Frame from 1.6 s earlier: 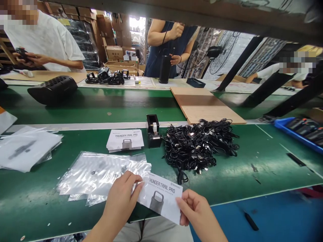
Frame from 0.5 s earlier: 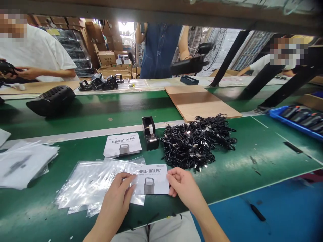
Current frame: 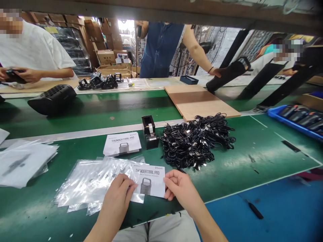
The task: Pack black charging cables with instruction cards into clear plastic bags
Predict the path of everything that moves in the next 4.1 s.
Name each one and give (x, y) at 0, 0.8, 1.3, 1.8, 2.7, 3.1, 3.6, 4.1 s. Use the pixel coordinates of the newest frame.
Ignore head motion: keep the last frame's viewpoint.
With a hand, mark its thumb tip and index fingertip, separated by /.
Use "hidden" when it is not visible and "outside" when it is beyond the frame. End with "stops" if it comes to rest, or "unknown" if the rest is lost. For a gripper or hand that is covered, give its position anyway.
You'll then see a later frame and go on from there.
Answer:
white instruction card: (146, 180) (111, 186) (109, 196) (115, 194) (126, 188) (129, 186) (130, 177) (131, 177)
clear plastic bag: (115, 182) (109, 193) (109, 199) (115, 194) (125, 187) (129, 184) (132, 178) (134, 178)
coiled black charging cable: hidden (179, 175) (145, 188) (118, 184) (117, 199) (124, 195) (130, 189) (132, 188)
left hand: (134, 183)/(135, 188) (138, 183)/(138, 188) (135, 189)/(136, 193) (110, 177)/(113, 175) (121, 173)/(121, 178) (111, 169)/(121, 159) (126, 172)/(129, 172) (127, 169)/(132, 167)
right hand: (162, 177)/(163, 180) (179, 177)/(179, 176) (148, 188)/(145, 192) (117, 197)/(121, 197) (138, 173)/(137, 170) (152, 171)/(136, 178) (147, 132)/(150, 138) (149, 140)/(148, 147)

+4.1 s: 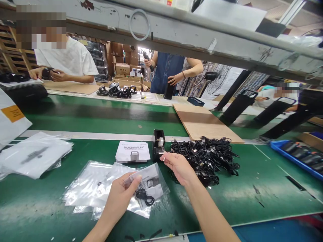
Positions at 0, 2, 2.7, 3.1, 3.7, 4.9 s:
white instruction card: (133, 151) (122, 169) (180, 201) (172, 192) (163, 208) (120, 192)
clear plastic bag: (119, 187) (119, 187) (130, 187) (134, 188) (134, 189) (125, 192)
left hand: (142, 176)/(144, 176) (92, 191)/(108, 188) (149, 192)/(147, 198) (149, 191)/(149, 202) (150, 197)/(150, 202) (145, 189)/(143, 194)
right hand: (163, 152)/(160, 159) (132, 172)/(125, 175) (193, 195)/(187, 190) (185, 194)/(181, 191) (175, 206)/(174, 209) (169, 193)/(166, 198)

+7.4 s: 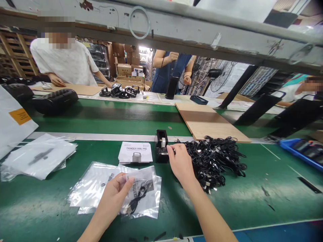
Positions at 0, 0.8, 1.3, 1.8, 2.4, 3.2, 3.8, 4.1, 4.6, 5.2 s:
coiled black charging cable: (137, 200) (137, 191) hidden hidden hidden hidden hidden hidden hidden hidden
white instruction card: (135, 152) (135, 152) (135, 152) (127, 158) (173, 195) (175, 193) (165, 213) (153, 195) (169, 191) (163, 197)
clear plastic bag: hidden hidden (129, 193) (129, 193) (129, 193) (132, 185) (132, 188) (129, 189) (133, 187) (135, 190)
right hand: (168, 148)/(167, 150) (149, 176)/(151, 186) (136, 187)/(137, 180) (138, 162)/(131, 165) (185, 193)/(181, 194) (187, 196)/(183, 197) (178, 213)/(173, 222) (167, 193)/(171, 198) (185, 190)/(185, 194) (180, 195)/(183, 200)

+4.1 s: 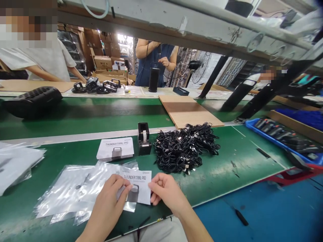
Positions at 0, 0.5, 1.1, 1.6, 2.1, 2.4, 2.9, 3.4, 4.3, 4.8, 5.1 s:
white instruction card: (135, 186) (151, 179) (147, 186) (146, 190) (145, 193) (143, 189) (145, 184) (142, 189) (146, 189) (144, 187) (146, 189)
clear plastic bag: (108, 186) (115, 184) stops
left hand: (129, 184)/(130, 187) (132, 192)/(134, 175) (139, 199)/(136, 179) (133, 192)/(132, 196) (135, 187)/(131, 191) (134, 188)/(133, 194) (130, 189)/(134, 177) (136, 195)/(128, 195) (131, 191)/(131, 195) (134, 192)/(136, 180) (135, 195)/(136, 196)
right hand: (148, 182)/(153, 186) (166, 176)/(167, 179) (161, 182)/(165, 186) (160, 186)/(163, 191) (160, 189)/(163, 194) (158, 183)/(160, 188) (159, 180)/(161, 184) (157, 187)/(159, 190) (160, 187)/(163, 193) (158, 184)/(161, 191) (160, 186)/(164, 193)

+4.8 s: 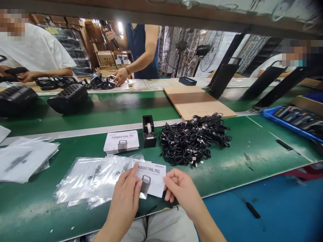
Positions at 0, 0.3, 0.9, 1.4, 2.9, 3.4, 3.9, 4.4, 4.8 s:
white instruction card: (148, 178) (150, 180) (148, 177) (145, 183) (136, 187) (114, 191) (100, 186) (114, 173) (116, 172)
clear plastic bag: (121, 175) (121, 175) (125, 178) (127, 183) (130, 189) (113, 193) (99, 188) (113, 177) (115, 175)
coiled black charging cable: hidden hidden hidden hidden hidden hidden hidden (156, 152) (141, 167)
left hand: (140, 182)/(142, 172) (140, 185)/(142, 186) (121, 194)/(119, 194) (131, 196)/(132, 194) (144, 233)/outside (133, 198)/(136, 205) (127, 177)/(125, 182) (132, 171)/(132, 176) (131, 173)/(129, 177)
right hand: (162, 175)/(166, 182) (164, 177)/(169, 184) (164, 173)/(167, 180) (161, 177)/(166, 184) (152, 183)/(155, 189) (131, 190)/(138, 180) (161, 154)/(154, 150) (162, 150)/(165, 145) (146, 163)/(151, 162)

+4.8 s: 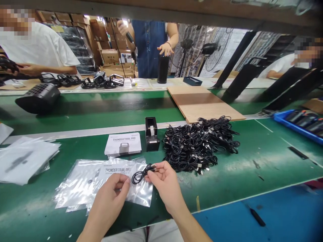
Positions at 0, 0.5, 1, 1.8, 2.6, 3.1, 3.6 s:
white instruction card: (117, 177) (114, 177) (113, 181) (96, 230) (117, 187) (122, 188) (121, 185)
clear plastic bag: (115, 182) (113, 182) (113, 181) (101, 226) (118, 185) (122, 184) (122, 184)
coiled black charging cable: (143, 174) (137, 177) (119, 178) outside (119, 189) (124, 194) (124, 192)
left hand: (132, 180)/(130, 183) (129, 181)/(129, 186) (125, 183)/(127, 187) (87, 239)/(121, 219) (107, 172)/(116, 172) (112, 173)/(114, 170) (115, 172)/(118, 172)
right hand: (148, 170)/(154, 168) (139, 181)/(144, 180) (130, 188)/(122, 196) unknown

